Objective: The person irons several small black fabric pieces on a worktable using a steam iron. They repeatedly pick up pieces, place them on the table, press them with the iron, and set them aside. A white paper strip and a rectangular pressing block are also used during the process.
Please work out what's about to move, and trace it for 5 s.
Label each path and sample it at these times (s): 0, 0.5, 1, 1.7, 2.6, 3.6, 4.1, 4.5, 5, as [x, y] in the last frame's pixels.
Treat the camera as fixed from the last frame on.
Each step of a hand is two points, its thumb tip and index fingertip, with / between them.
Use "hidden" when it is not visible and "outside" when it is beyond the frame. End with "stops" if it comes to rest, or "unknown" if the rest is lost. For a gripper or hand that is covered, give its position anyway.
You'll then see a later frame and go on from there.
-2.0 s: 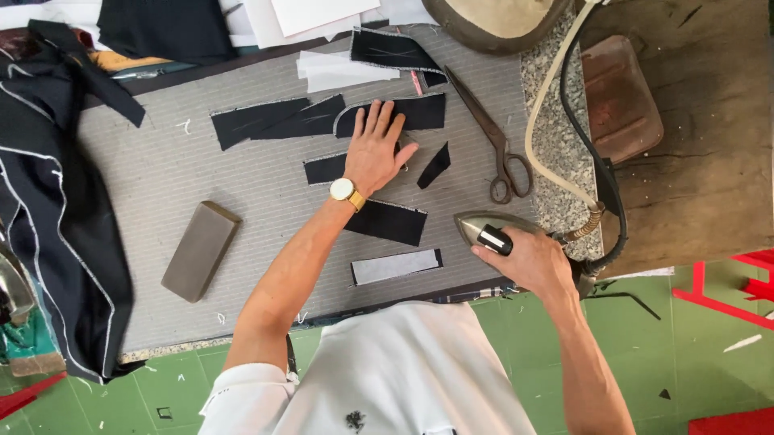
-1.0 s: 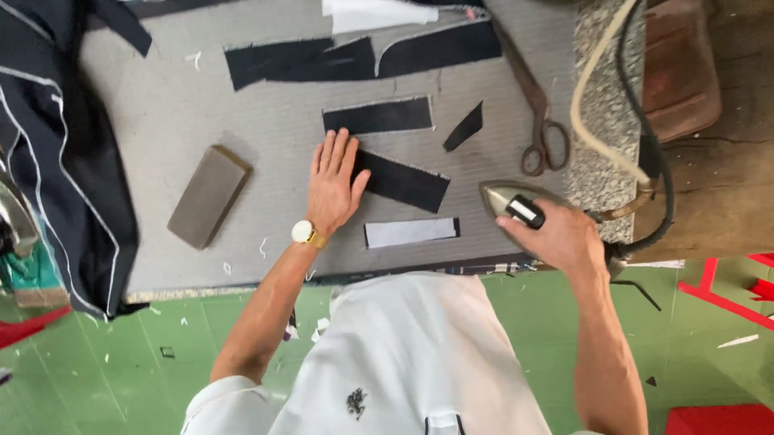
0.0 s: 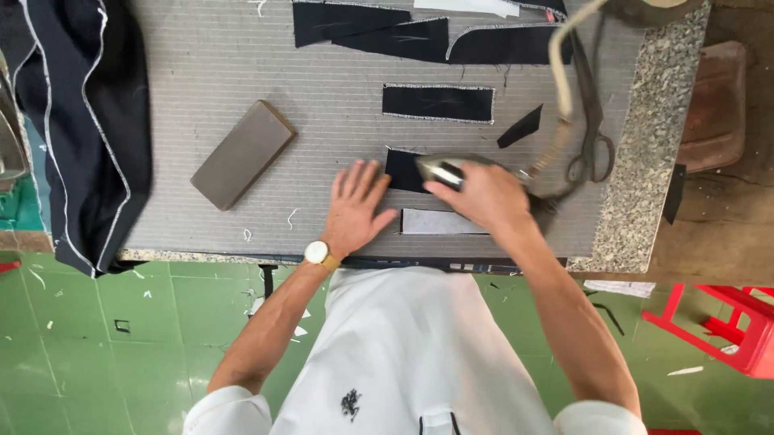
steam iron: [478, 184] [421, 164] [550, 227] [573, 234] [567, 236] stops
white paper strip: hidden hidden hidden outside [441, 184] stops
left hand: [399, 211]/[388, 177] [278, 160]/[241, 136] [337, 114]/[328, 99] [438, 0]/[438, 2] [397, 177]/[397, 160] [460, 225]/[449, 189] [436, 219]/[413, 184] [443, 220]/[429, 183] [443, 221]/[431, 184]
right hand: [426, 184]/[456, 187] [356, 166]/[382, 168] [514, 215]/[537, 238] [552, 221]/[569, 236] [543, 222]/[572, 237] [539, 234]/[574, 240] stops

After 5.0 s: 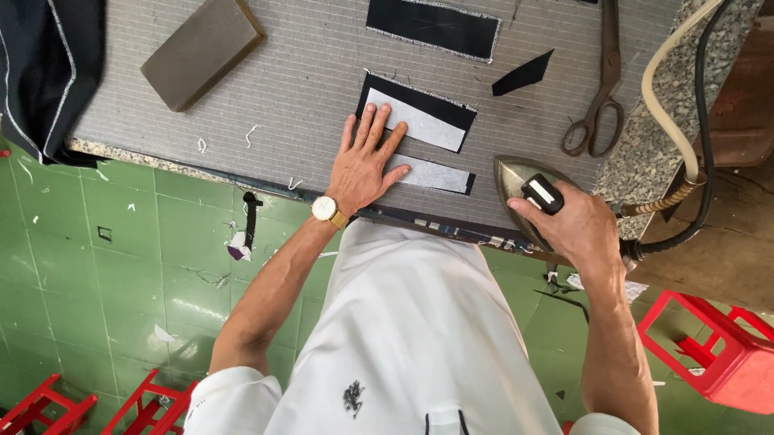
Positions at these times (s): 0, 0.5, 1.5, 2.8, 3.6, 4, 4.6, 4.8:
steam iron: [541, 204] [540, 205] [541, 204] [470, 152] [446, 135] [373, 98] [408, 116] [456, 138]
white paper strip: [416, 120] [413, 120] [412, 120] [338, 88] [307, 62] stops
left hand: [412, 168]/[407, 123] [412, 167]/[408, 123] [412, 168]/[407, 124] [391, 163]/[384, 116] [365, 148]/[369, 107] [237, 83]/[213, 47] [220, 56]/[195, 24] [222, 56]/[195, 23]
right hand: [513, 199]/[550, 214] [514, 197]/[548, 213] [512, 200]/[549, 215] [429, 150]/[465, 158] [409, 141]/[441, 147] [300, 109]/[330, 98] [348, 121]/[372, 113] [416, 131]/[440, 139]

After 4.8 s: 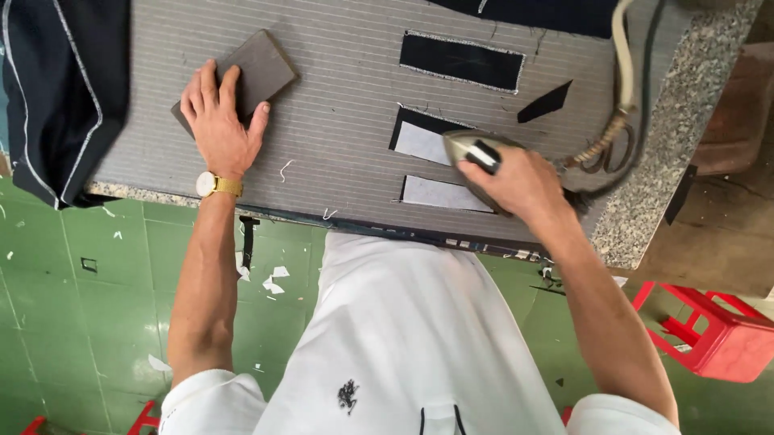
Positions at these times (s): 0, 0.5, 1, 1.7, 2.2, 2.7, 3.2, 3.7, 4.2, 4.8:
steam iron: [498, 169] [552, 212] [427, 150] [502, 179] [414, 137] [482, 169] [459, 162] [409, 148] [525, 194] [576, 228]
rectangular pressing block: [236, 88] [236, 88] [236, 88] [236, 88] [236, 88] [236, 88] [236, 88] [236, 88] [358, 134] [452, 160]
left hand: [267, 101]/[237, 70] [265, 101]/[236, 71] [269, 107]/[234, 71] [268, 103]/[235, 72] [271, 108]/[235, 70] [269, 108]/[234, 72] [270, 107]/[234, 69] [266, 111]/[237, 73] [366, 165]/[376, 134] [449, 183]/[474, 157]
right hand: [462, 166]/[480, 169] [543, 199]/[557, 221] [361, 159]/[400, 154] [474, 168]/[502, 190] [339, 143]/[378, 151] [438, 156]/[466, 177] [415, 154]/[445, 177] [341, 164]/[372, 158] [485, 182]/[509, 204] [566, 209]/[580, 237]

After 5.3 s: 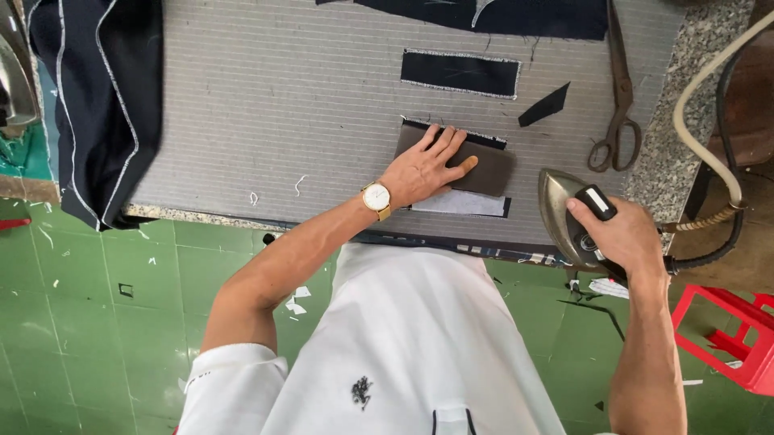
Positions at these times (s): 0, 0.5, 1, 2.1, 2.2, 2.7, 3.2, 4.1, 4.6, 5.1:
steam iron: [580, 219] [578, 218] [578, 218] [584, 220] [585, 220] [586, 219] [583, 220] [399, 76] [489, 122] [577, 219]
rectangular pressing block: [453, 163] [454, 163] [455, 164] [227, 101] stops
black fabric strip with stitched edges: [460, 74] [460, 74] [460, 74] [460, 74] [460, 74] [460, 74] [450, 82] [434, 83] [424, 84] [387, 77]
left hand: [452, 182]/[475, 157] [452, 185]/[474, 158] [450, 190]/[475, 158] [326, 110]/[320, 83] [401, 136]/[406, 109] [454, 140]/[451, 107] [407, 83]/[400, 74] [314, 110]/[312, 101] [389, 95]/[381, 72] [347, 74]/[347, 72]
right hand: [572, 202]/[593, 235] [569, 203]/[588, 231] [570, 203]/[586, 226] [570, 206]/[589, 235] [565, 212]/[590, 236] [564, 210]/[589, 234] [563, 211]/[584, 235] [325, 66]/[363, 80] [455, 81]/[484, 117] [553, 200]/[575, 238]

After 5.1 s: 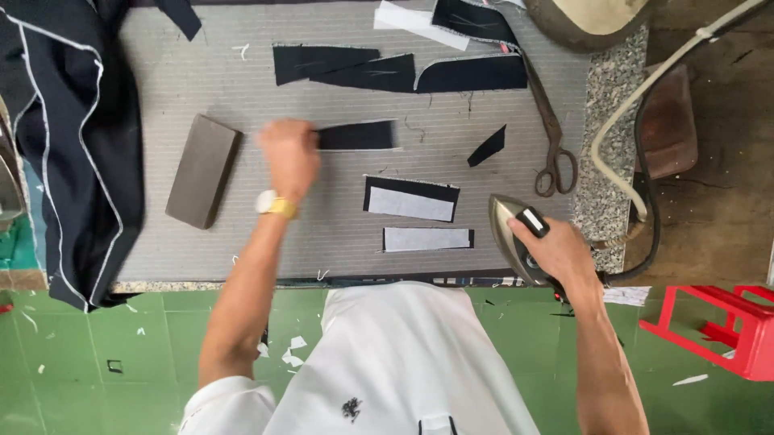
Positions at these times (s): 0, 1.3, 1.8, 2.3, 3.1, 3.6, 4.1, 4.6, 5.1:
steam iron: [530, 242] [545, 231] [536, 233] [537, 233] [536, 231] [476, 195] [386, 137] [452, 175] [495, 207]
black fabric strip with stitched edges: [348, 135] [247, 126] stops
black fabric piece with curved end: [472, 74] [455, 117] [404, 134] [405, 147] stops
small black fabric scrap: [487, 146] [487, 146] [487, 146] [490, 148] [491, 111] stops
left hand: [312, 137]/[312, 135] [435, 120]/[437, 125] [434, 181]/[434, 149] [475, 187]/[468, 156] [440, 129]/[435, 109] [376, 176]/[361, 147] [319, 177]/[311, 161] [370, 179]/[359, 148] [356, 190]/[341, 162]
right hand: [506, 227]/[532, 258] [521, 219]/[550, 242] [515, 217]/[545, 245] [515, 216]/[543, 241] [515, 221]/[543, 241] [447, 181]/[478, 197] [324, 136]/[353, 141] [424, 151]/[453, 175] [470, 189]/[497, 213]

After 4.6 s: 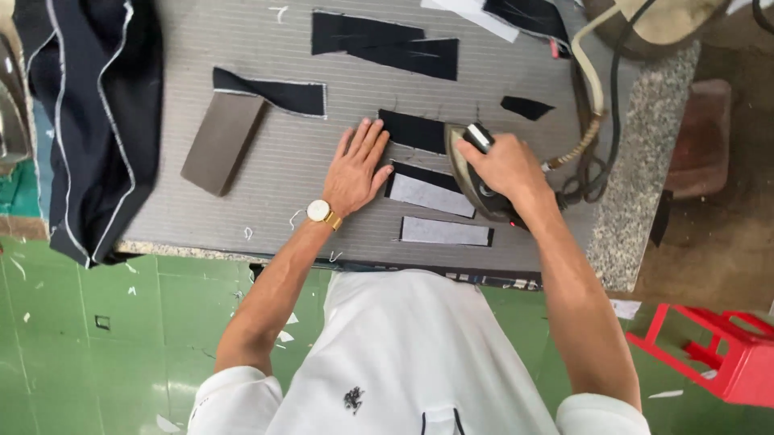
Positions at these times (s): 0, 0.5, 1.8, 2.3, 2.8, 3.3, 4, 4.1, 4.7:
steam iron: [484, 173] [524, 211] [542, 225] [574, 221] [598, 171] [583, 186] [560, 227] stops
narrow white paper strip: [474, 14] [474, 14] [474, 14] [481, 26] [472, 39] [449, 150] [433, 144] [433, 145] [438, 139]
left hand: [395, 166]/[388, 132] [379, 176]/[367, 144] [403, 103]/[398, 88] [461, 21]/[470, 4] [441, 34]/[438, 39] [428, 144]/[434, 142] [447, 186]/[438, 152] [448, 185]/[439, 151] [447, 179]/[436, 143]
right hand: [459, 144]/[485, 172] [502, 189]/[525, 217] [516, 206]/[538, 240] [566, 199]/[573, 226] [588, 138]/[597, 169] [568, 162]/[588, 194] [540, 214]/[561, 240] stops

